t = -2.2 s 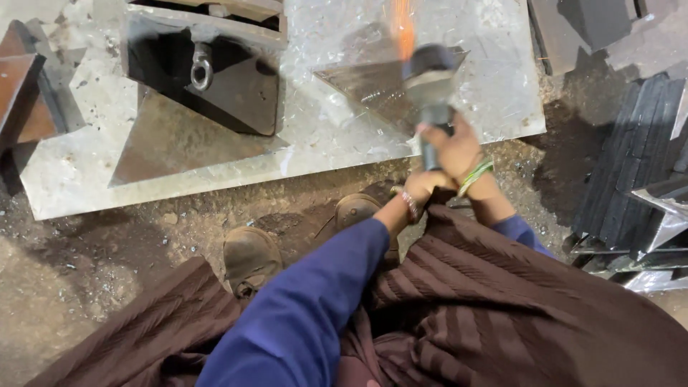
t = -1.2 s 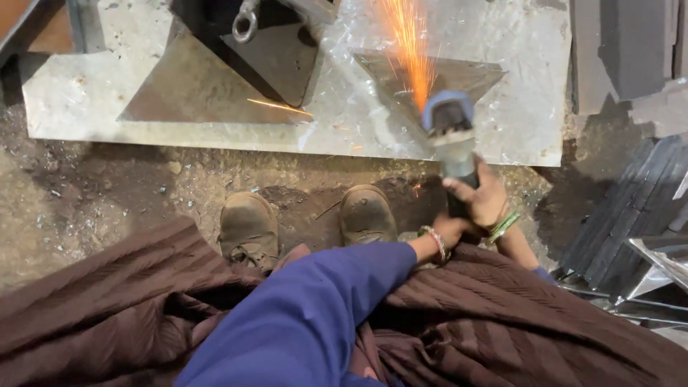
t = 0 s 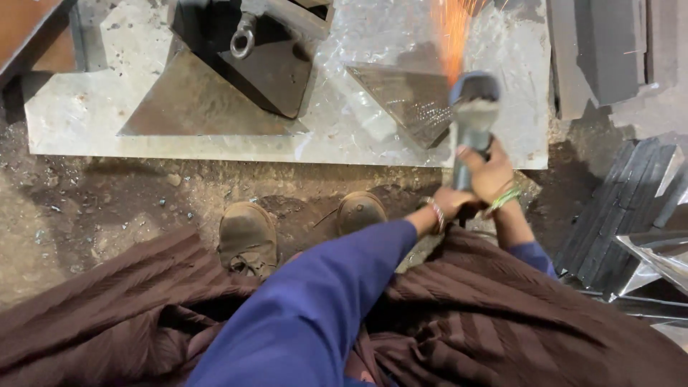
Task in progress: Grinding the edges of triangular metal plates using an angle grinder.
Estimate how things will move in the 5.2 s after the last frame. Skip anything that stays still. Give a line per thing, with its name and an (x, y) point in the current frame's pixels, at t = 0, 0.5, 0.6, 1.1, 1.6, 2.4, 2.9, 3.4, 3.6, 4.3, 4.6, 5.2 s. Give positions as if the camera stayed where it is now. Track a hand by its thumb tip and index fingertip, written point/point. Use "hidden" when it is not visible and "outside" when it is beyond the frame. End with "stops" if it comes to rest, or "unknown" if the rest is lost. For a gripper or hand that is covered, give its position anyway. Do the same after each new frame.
angle grinder: (474, 124) (457, 123) (478, 107) (462, 117) (461, 127) (498, 107) (405, 86) (391, 81) (397, 84) (460, 98) (512, 104) (447, 166)
left hand: (477, 198)/(476, 199) (462, 195)/(462, 190) (472, 184)/(472, 184) (470, 191)/(469, 189) (465, 200)/(463, 197) (493, 177)/(486, 182) (429, 161)/(428, 165) (424, 160)/(422, 165) (423, 158)/(423, 163) (465, 176)/(465, 182) (496, 174)/(478, 182) (452, 255)/(445, 245)
right hand: (458, 151)/(475, 135) (444, 153)/(459, 135) (461, 131)/(470, 122) (444, 146)/(460, 134) (444, 152)/(458, 145) (484, 127)/(486, 118) (398, 110)/(403, 106) (389, 107)/(396, 101) (390, 107)/(400, 100) (454, 116)/(468, 112) (504, 117)/(502, 122) (438, 201)/(445, 178)

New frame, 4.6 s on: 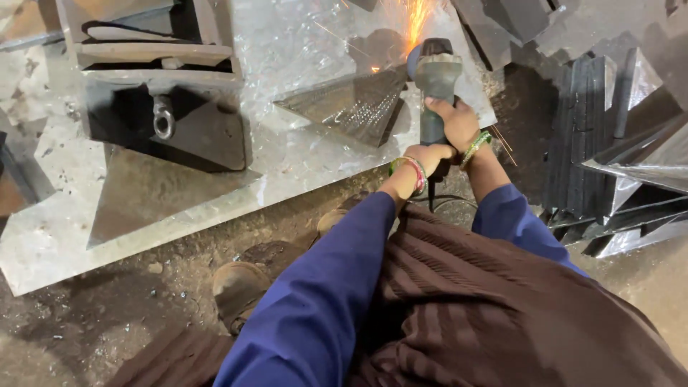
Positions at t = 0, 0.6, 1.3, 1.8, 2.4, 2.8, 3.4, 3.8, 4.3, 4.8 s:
angle grinder: (436, 84) (390, 168) (263, 133) (263, 125) (274, 122) (271, 122) (263, 116) (270, 117) (332, 90) (275, 117)
gray triangular metal plate: (355, 104) (355, 104) (385, 100) (437, 126) (446, 134) (443, 130) (505, 135) outside hidden hidden
left hand: (448, 154)/(436, 166) (427, 250)/(421, 241) (342, 208)/(317, 188) (340, 197)/(320, 180) (343, 201)/(322, 182) (344, 202)/(324, 187) (341, 202)/(330, 187) (341, 203)/(333, 191) (377, 190)/(341, 160) (339, 227)/(297, 188)
right hand: (430, 101)/(434, 103) (386, 210)/(391, 182) (308, 128)/(310, 98) (439, 147)/(452, 134) (509, 139)/(493, 142) (482, 167)/(483, 183) (533, 188)/(525, 196) outside/(687, 165) (399, 185)/(399, 173) (253, 182)/(253, 155)

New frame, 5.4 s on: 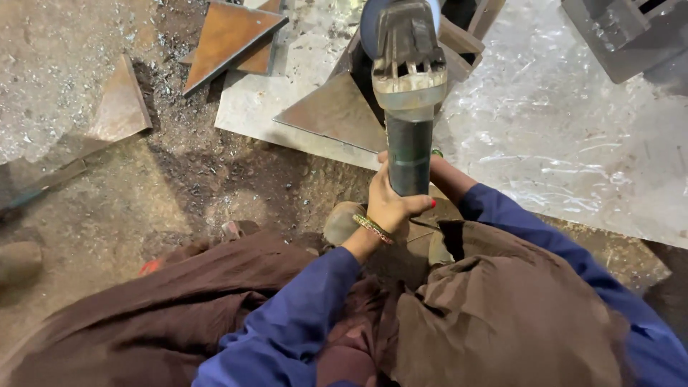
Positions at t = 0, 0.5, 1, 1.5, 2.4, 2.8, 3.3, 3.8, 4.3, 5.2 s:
angle grinder: (410, 91) (409, 98) (437, 107) (433, 107) (487, 132) (588, 191) (604, 192) (533, 187) (540, 176) (499, 179)
rusty triangular metal plate: (337, 116) (352, 123) (570, 102) (476, 117) stops
left hand: (430, 201)/(418, 164) (437, 208)/(429, 177) (445, 217)/(437, 186) (447, 208)/(445, 177) (472, 229)/(469, 201) (537, 276)/(530, 243) (564, 272)/(562, 258) (544, 273)/(541, 266) (539, 259)/(536, 258) (515, 256)/(513, 262)
right hand: (392, 164)/(384, 161) (390, 153)/(378, 144) (613, 169)/(611, 151) (487, 172)/(498, 175) (525, 178)/(571, 161) (540, 217)/(556, 215) (562, 210)/(576, 212) (514, 215)/(543, 208) (509, 205)/(549, 196) (479, 211)/(513, 195)

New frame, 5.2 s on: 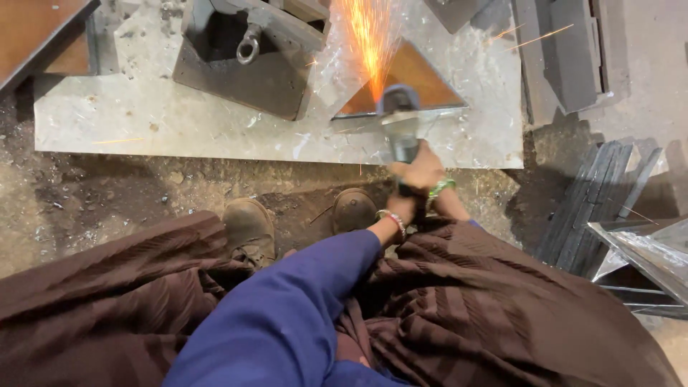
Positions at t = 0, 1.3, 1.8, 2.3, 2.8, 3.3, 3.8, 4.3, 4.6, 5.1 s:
angle grinder: (402, 130) (374, 111) (371, 111) (371, 101) (360, 112) (409, 76) (418, 57) (418, 65) (360, 119) (378, 92)
left hand: (424, 196)/(423, 202) (410, 175)/(410, 175) (412, 176)/(408, 176) (414, 169)/(407, 173) (419, 160)/(415, 164) (430, 158)/(426, 166) (444, 126)/(441, 134) (440, 142)/(434, 145) (421, 155)/(422, 153) (411, 173)/(411, 175)
right hand: (397, 166)/(421, 144) (371, 153)/(395, 127) (369, 148)/(388, 129) (364, 138)/(380, 119) (368, 147)/(373, 121) (402, 109)/(418, 85) (403, 93)/(413, 68) (401, 104)/(413, 95) (375, 152)/(392, 117) (386, 133)/(406, 102)

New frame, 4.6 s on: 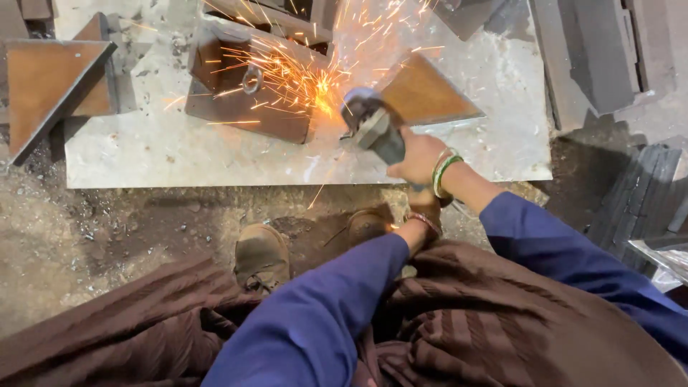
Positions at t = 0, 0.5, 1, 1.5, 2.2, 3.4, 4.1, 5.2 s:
angle grinder: (378, 131) (395, 102) (425, 107) (472, 121) (462, 117) (481, 124) (487, 102) (446, 64)
left hand: (444, 163)/(446, 161) (435, 182)/(435, 183) (451, 180)/(449, 181) (470, 192)/(465, 191) (468, 195)/(451, 195) (479, 200)/(469, 203) (470, 175)/(464, 177) (445, 129)/(437, 137)
right hand: (393, 167)/(410, 129) (404, 147)/(424, 113) (414, 147)/(443, 124) (446, 147)/(471, 142) (443, 142)/(457, 140) (460, 149)/(470, 149) (468, 116)/(472, 120) (432, 73)/(430, 88)

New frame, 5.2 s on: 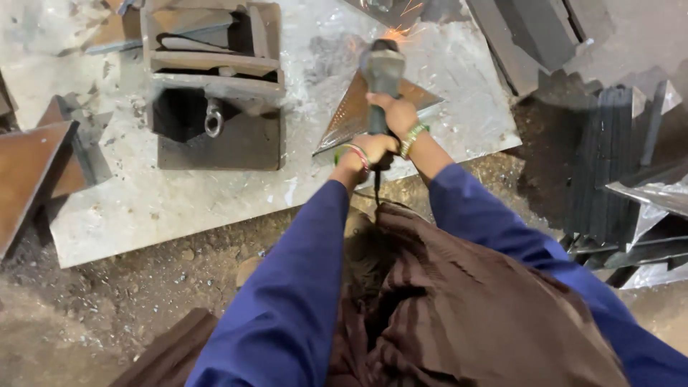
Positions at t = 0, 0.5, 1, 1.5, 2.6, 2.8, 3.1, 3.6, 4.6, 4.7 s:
angle grinder: (384, 82) (428, 111) (446, 119) (461, 136) (433, 138) (442, 138) (404, 131) (424, 105) (383, 95) (376, 106)
left hand: (399, 143)/(396, 151) (432, 179)/(418, 184) (442, 186)/(427, 188) (462, 211)/(448, 211) (453, 210)/(442, 208) (451, 205)/(442, 206) (436, 205)/(429, 201) (447, 177)/(444, 186) (443, 148)/(437, 151) (439, 150)/(433, 151)
right hand: (372, 94)/(378, 105) (416, 127)/(415, 127) (430, 140)/(432, 140) (449, 154)/(453, 155) (427, 158)/(435, 157) (431, 164)/(432, 159) (396, 162)/(410, 151) (409, 132)/(417, 129) (382, 122)/(392, 95) (381, 134)/(385, 103)

